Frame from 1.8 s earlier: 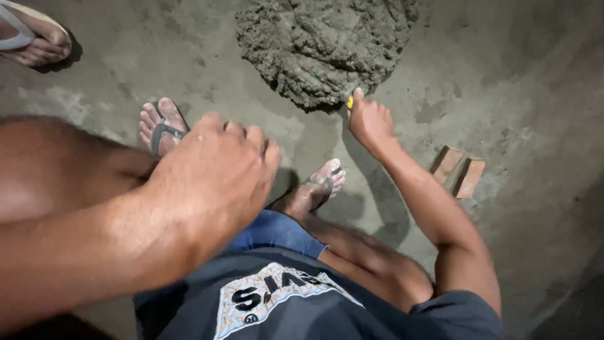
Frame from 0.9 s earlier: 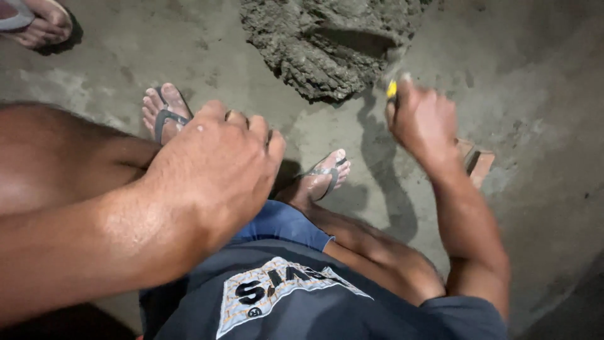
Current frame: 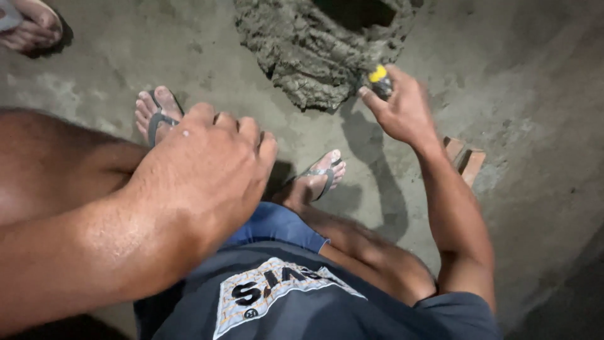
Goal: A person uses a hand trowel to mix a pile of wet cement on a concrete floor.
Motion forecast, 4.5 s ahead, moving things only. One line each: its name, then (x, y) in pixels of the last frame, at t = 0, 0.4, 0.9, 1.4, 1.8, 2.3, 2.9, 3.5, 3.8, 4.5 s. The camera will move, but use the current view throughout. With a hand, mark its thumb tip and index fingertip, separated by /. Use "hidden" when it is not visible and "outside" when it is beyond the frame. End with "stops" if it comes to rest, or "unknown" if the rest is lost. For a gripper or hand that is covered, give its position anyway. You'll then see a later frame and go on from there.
hand trowel with yellow and black handle: (366, 49) (398, 39) (416, 13) outside outside outside outside (336, 21) (341, 26) (354, 21)
left hand: (253, 164)/(245, 155) (248, 170)/(247, 156) (255, 165)/(248, 156) (252, 164)/(249, 155) (241, 162)/(243, 157) (248, 161)/(250, 154) (295, 132)/(308, 117) (344, 26)/(340, 19) (339, 34)/(329, 36) (364, 21)/(336, 32)
right hand: (362, 88)/(371, 83) (384, 71)/(411, 41) outside (422, 22)/(436, 10) (427, 14)/(441, 5) outside outside/(453, 18) (339, 81)/(357, 79) (345, 87)/(367, 86) (350, 87)/(361, 77)

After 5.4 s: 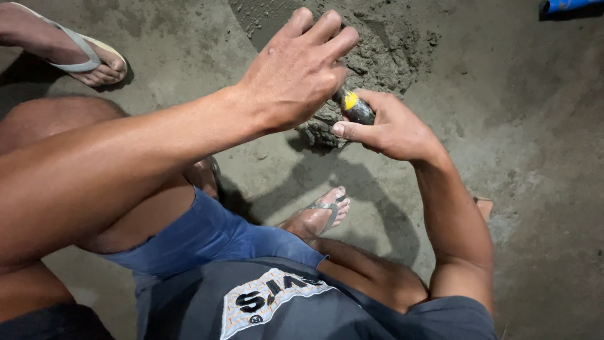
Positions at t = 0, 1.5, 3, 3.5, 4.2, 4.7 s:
hand trowel with yellow and black handle: (334, 77) (347, 71) (346, 67) (401, 55) (408, 68) (413, 74)
left hand: (331, 69)/(318, 75) (326, 61)/(328, 57) (319, 65)/(357, 38) (310, 74)/(306, 77) (276, 118)/(281, 117) (279, 116)/(279, 126)
right hand: (332, 127)/(356, 126) (342, 119)/(369, 117) (342, 120)/(361, 116) (394, 89)/(405, 92) (409, 103)/(411, 102) (424, 116)/(433, 97)

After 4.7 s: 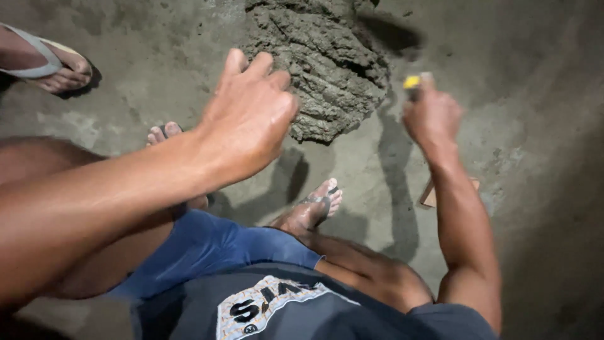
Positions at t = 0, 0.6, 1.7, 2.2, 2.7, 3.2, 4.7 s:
hand trowel with yellow and black handle: (401, 59) (430, 11) (381, 127) (399, 93) (405, 67) (389, 96) (449, 49)
left hand: (267, 117)/(269, 127) (286, 139)/(256, 129) (275, 178)/(265, 151) (285, 176)/(267, 166) (290, 173)/(267, 156) (269, 181)/(244, 166) (265, 188)/(246, 172)
right hand: (414, 101)/(423, 81) (439, 32)/(449, 30) (399, 149)/(393, 148) (394, 132)/(401, 127) (394, 105)/(399, 96) (392, 108)/(395, 110) (441, 62)/(459, 55)

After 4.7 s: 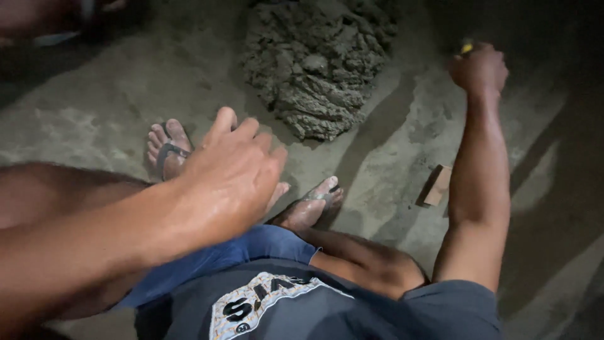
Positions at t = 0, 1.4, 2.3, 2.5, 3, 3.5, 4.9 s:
hand trowel with yellow and black handle: (461, 49) (398, 58) (466, 24) (460, 2) (371, 8) (398, 68) (396, 62)
left hand: (285, 187)/(265, 171) (288, 189)/(278, 179) (286, 182)/(267, 162) (282, 194)/(264, 179) (291, 208)/(273, 193) (285, 180)/(284, 170) (273, 208)/(274, 197)
right hand: (453, 61)/(470, 55) (399, 91)/(409, 87) (457, 44)/(477, 26) (456, 22)/(466, 12) (384, 16)/(375, 3) (407, 111)/(407, 106) (396, 100)/(409, 94)

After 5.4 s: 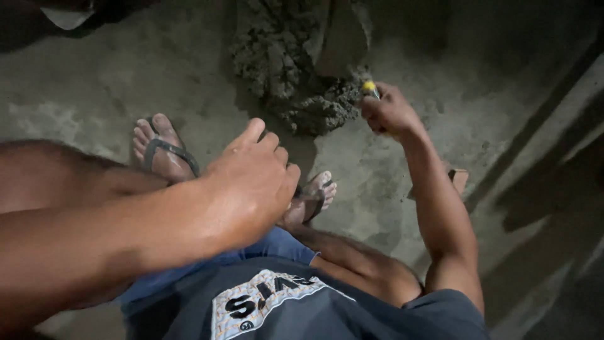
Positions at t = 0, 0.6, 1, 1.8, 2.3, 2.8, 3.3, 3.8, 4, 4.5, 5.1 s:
hand trowel with yellow and black handle: (357, 68) (448, 49) (377, 5) (381, 97) (316, 150) (337, 89) (278, 164) (282, 125) (283, 108) (319, 93) (347, 124)
left hand: (277, 195)/(277, 187) (260, 193)/(245, 175) (265, 208)/(258, 191) (286, 197)/(277, 179) (288, 196)/(266, 179) (295, 197)/(271, 179) (254, 179)/(246, 162) (248, 184)/(233, 165) (265, 203)/(250, 167) (257, 191)/(256, 173) (269, 198)/(254, 175)
right hand: (359, 105)/(366, 101) (454, 70)/(454, 56) (387, 17)/(384, 3) (394, 127)/(401, 127) (347, 163)/(336, 154) (350, 127)/(359, 120) (292, 182)/(289, 175) (296, 142)/(297, 134) (297, 128)/(303, 124) (327, 119)/(341, 119) (369, 136)/(364, 135)

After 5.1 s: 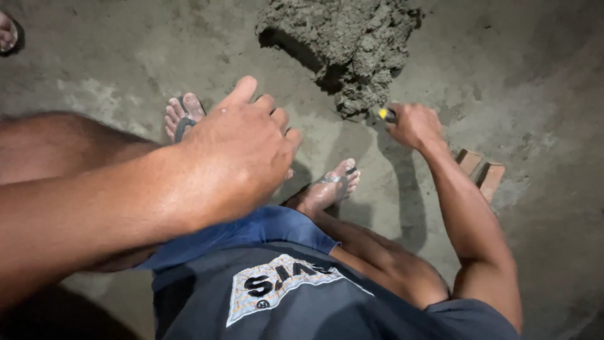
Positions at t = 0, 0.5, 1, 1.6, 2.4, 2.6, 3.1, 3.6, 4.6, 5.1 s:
hand trowel with yellow and black handle: (374, 112) (396, 77) (325, 139) (348, 91) (360, 82) (395, 63) (384, 62) (382, 62) (379, 92) (450, 80)
left hand: (290, 173)/(276, 150) (301, 168)/(286, 143) (289, 157)/(281, 144) (322, 194)/(287, 154) (313, 138)/(300, 128) (334, 141)/(304, 130) (370, 116)/(329, 117) (358, 158)/(332, 135) (302, 161)/(301, 138) (295, 172)/(305, 137)
right hand: (396, 125)/(391, 124) (409, 113)/(425, 114) (344, 155)/(336, 144) (363, 123)/(371, 123) (383, 93)/(387, 112) (420, 85)/(427, 95) (390, 71)/(401, 83) (389, 74)/(393, 95) (384, 112)/(389, 116) (454, 114)/(458, 111)

